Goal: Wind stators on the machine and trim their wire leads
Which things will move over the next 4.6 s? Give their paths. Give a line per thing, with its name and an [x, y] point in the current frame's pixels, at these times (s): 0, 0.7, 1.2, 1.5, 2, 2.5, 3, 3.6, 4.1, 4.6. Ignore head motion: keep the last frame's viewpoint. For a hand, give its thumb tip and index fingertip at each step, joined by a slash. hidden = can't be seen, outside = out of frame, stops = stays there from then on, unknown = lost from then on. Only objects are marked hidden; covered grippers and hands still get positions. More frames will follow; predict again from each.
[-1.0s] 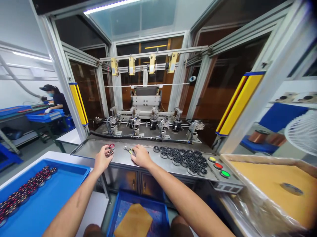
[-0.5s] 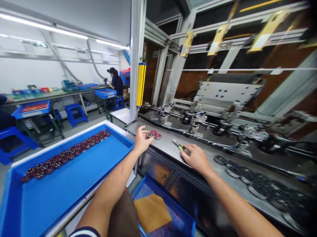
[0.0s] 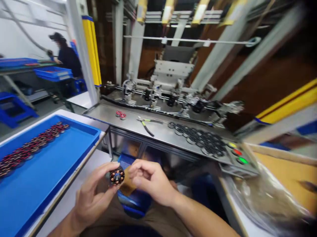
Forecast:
copper-wound stator: [117, 176] [140, 181] [138, 178] [142, 187] [146, 180] [147, 188] [142, 187] [138, 186] [140, 189] [135, 182]
left hand: [115, 182]/[114, 166] [134, 189]/[130, 165] [137, 186]/[128, 160] [142, 194]/[136, 166] [147, 189]/[145, 170] [144, 196]/[146, 179] [144, 192]/[144, 177] [140, 190]/[141, 176] [140, 194]/[143, 180] [138, 185]/[137, 170]
right hand: [129, 177]/[130, 173] [146, 211]/[135, 205] [150, 205]/[144, 201] [153, 189]/[153, 195] [151, 198]/[154, 202] [154, 197]/[160, 197] [153, 191]/[155, 192] [151, 182]/[151, 190] [154, 180]/[156, 187] [151, 187]/[152, 192]

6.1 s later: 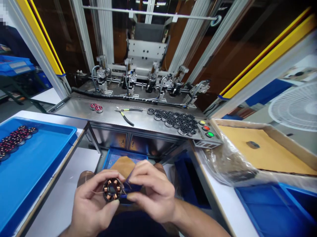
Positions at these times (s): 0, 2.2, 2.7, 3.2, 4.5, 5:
copper-wound stator: [112, 190] hidden hidden [114, 196] [120, 180] [125, 187]

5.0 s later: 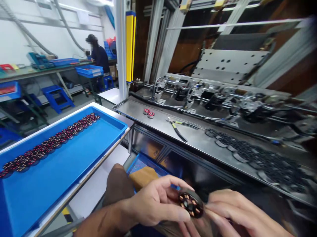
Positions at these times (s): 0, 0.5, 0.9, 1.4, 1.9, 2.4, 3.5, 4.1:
copper-wound stator: [191, 203] [188, 221] [188, 206] [185, 196] [187, 185] [187, 193] [184, 186] [193, 196]
left hand: [189, 223]/[193, 198] [187, 213]/[196, 230] [174, 182]/[195, 199] [175, 197]/[169, 178] [186, 198]/[182, 176] [189, 204]/[193, 185] [183, 198]/[184, 187] [186, 205]/[189, 182]

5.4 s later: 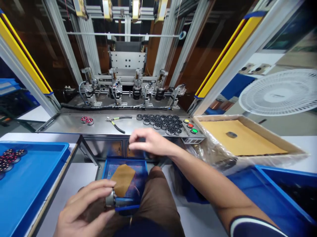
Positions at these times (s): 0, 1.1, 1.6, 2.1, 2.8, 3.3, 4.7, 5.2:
copper-wound stator: [110, 198] [98, 178] [106, 182] [106, 182] [106, 185] [108, 188] stops
green and black wire cutters: [116, 122] [127, 193] [127, 202] [127, 202] [125, 200] [125, 198] [131, 203] [128, 204]
left hand: [108, 206]/[111, 192] [95, 179]/[97, 170] [107, 188]/[104, 172] [105, 189]/[103, 173] [101, 190]/[103, 184] [102, 195]/[104, 189] [103, 198]/[102, 183] [103, 202]/[100, 188]
right hand: [127, 148]/[129, 144] [134, 207]/[125, 185] [134, 223]/[121, 189] [135, 217]/[120, 191] [133, 216]/[119, 187] [133, 215]/[119, 184] outside/[122, 200] outside/[117, 201]

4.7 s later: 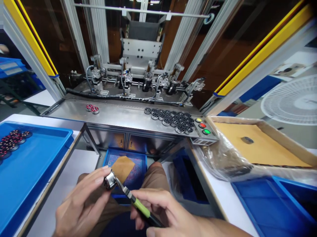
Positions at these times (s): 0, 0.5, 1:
green and black wire cutters: [139, 205] [136, 204] [137, 198]
right hand: outside/[126, 195] outside/[120, 196] [143, 223]/[126, 211]

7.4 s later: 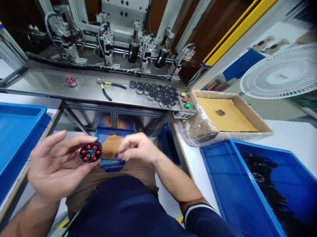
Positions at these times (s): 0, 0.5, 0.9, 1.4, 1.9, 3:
red-wound stator: [91, 152] [91, 145] [98, 154] [103, 146] [106, 152] [98, 158]
left hand: [96, 161]/[63, 133] [98, 154]/[71, 125] [107, 163]/[90, 130] [107, 153]/[104, 136] [110, 159]/[102, 141] [104, 163]/[98, 148]
right hand: [123, 162]/[122, 156] [105, 174]/[102, 170] [107, 151]/[113, 157] [111, 160]/[116, 166] [112, 153]/[120, 156] [107, 147]/[110, 151]

